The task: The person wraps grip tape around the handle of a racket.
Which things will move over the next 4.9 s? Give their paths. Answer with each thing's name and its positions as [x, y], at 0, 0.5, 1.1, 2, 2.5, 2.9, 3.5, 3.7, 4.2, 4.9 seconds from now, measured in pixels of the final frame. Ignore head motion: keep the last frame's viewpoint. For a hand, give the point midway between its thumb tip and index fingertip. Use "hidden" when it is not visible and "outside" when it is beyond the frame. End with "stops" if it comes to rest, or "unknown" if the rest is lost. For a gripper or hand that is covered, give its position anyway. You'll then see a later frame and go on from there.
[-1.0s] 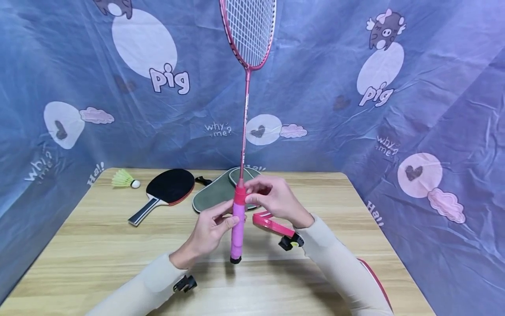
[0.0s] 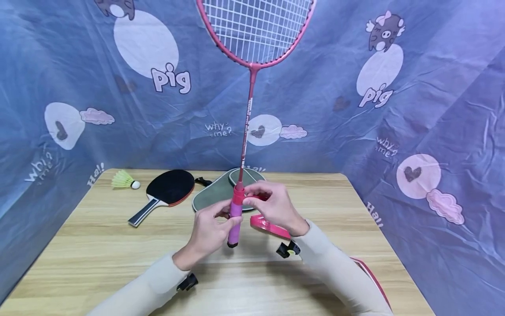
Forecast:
pink badminton racket: [248, 120] [238, 122] [255, 123] [247, 122] [247, 120] [246, 119] [246, 118] [226, 119] [244, 119] [260, 119]
red grip tape: [267, 226] [266, 229] [264, 231] [265, 231] [265, 229] [260, 235] [261, 236] [265, 235] [260, 232] [259, 234]

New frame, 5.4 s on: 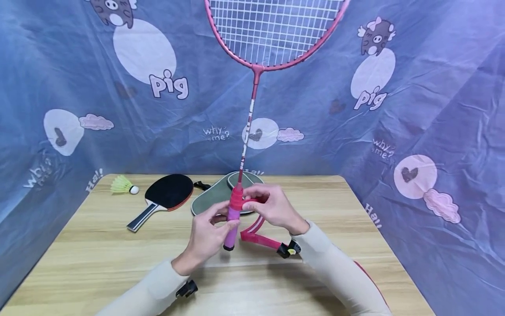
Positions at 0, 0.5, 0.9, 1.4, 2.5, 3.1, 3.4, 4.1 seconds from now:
pink badminton racket: [249, 122] [244, 120] [246, 120] [256, 123] [232, 120] [246, 118] [250, 119] [247, 115]
red grip tape: [256, 238] [258, 232] [255, 237] [255, 235] [259, 227] [258, 229] [258, 231] [257, 235]

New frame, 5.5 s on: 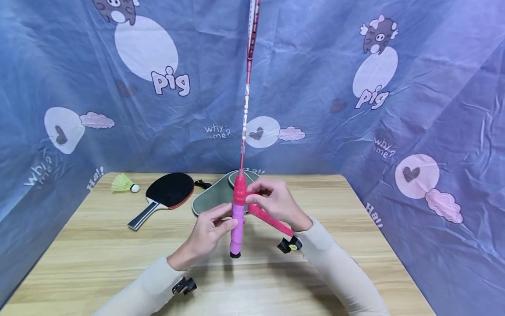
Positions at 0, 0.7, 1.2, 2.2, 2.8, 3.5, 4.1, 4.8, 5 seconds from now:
pink badminton racket: [245, 112] [262, 111] [245, 113] [245, 109] [248, 109] [247, 107] [255, 106] [246, 105] [246, 104]

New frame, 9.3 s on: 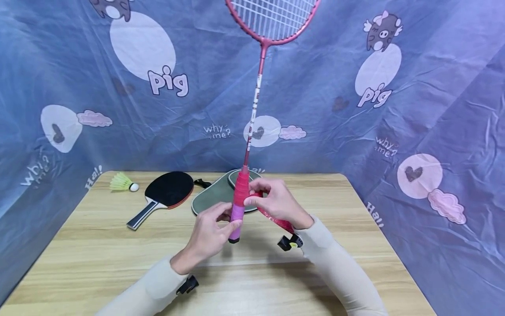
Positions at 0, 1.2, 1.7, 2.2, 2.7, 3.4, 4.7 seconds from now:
pink badminton racket: [256, 101] [251, 99] [255, 98] [260, 98] [254, 100] [243, 94] [251, 94]

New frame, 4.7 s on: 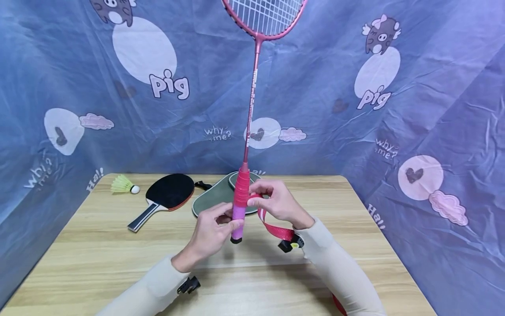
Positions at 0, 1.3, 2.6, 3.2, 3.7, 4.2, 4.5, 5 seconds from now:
pink badminton racket: [252, 97] [259, 94] [250, 88] [262, 90] [229, 94] [201, 98] [217, 96] [237, 92]
red grip tape: [270, 228] [269, 229] [269, 231] [268, 234] [267, 235] [265, 235] [265, 234] [260, 231]

